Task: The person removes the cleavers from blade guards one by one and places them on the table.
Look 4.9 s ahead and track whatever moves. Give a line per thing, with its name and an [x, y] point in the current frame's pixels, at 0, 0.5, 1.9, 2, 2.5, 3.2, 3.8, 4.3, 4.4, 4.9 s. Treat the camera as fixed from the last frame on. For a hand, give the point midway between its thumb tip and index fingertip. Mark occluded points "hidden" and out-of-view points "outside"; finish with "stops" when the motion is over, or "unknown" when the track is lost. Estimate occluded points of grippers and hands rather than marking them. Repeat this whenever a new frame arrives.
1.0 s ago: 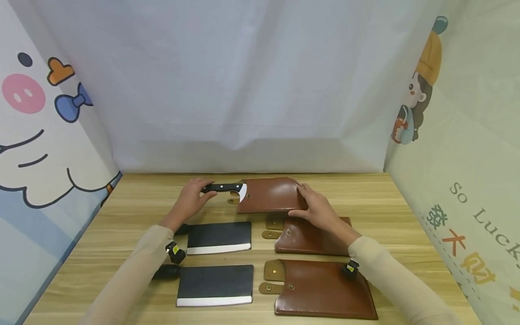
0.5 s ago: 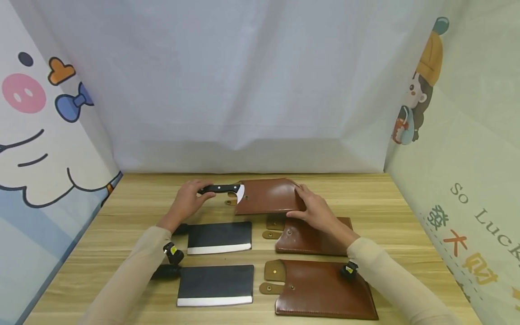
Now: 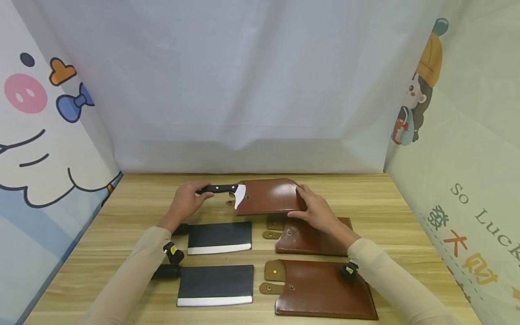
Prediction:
silver cleaver with black handle: [241, 193] [240, 194] [233, 193] [233, 193] [231, 194] [228, 194] [222, 195] [219, 194] [218, 194] [214, 192]
brown leather blade guard: [271, 196] [274, 196] [281, 194] [281, 194] [285, 194] [288, 195] [292, 195] [295, 194] [295, 193] [298, 191]
left hand: [213, 187] [207, 188] [200, 187] [200, 188] [197, 188] [193, 188] [187, 188] [183, 188] [182, 187] [178, 187]
right hand: [286, 196] [290, 196] [297, 195] [297, 195] [300, 195] [304, 196] [308, 196] [310, 195] [310, 195] [314, 193]

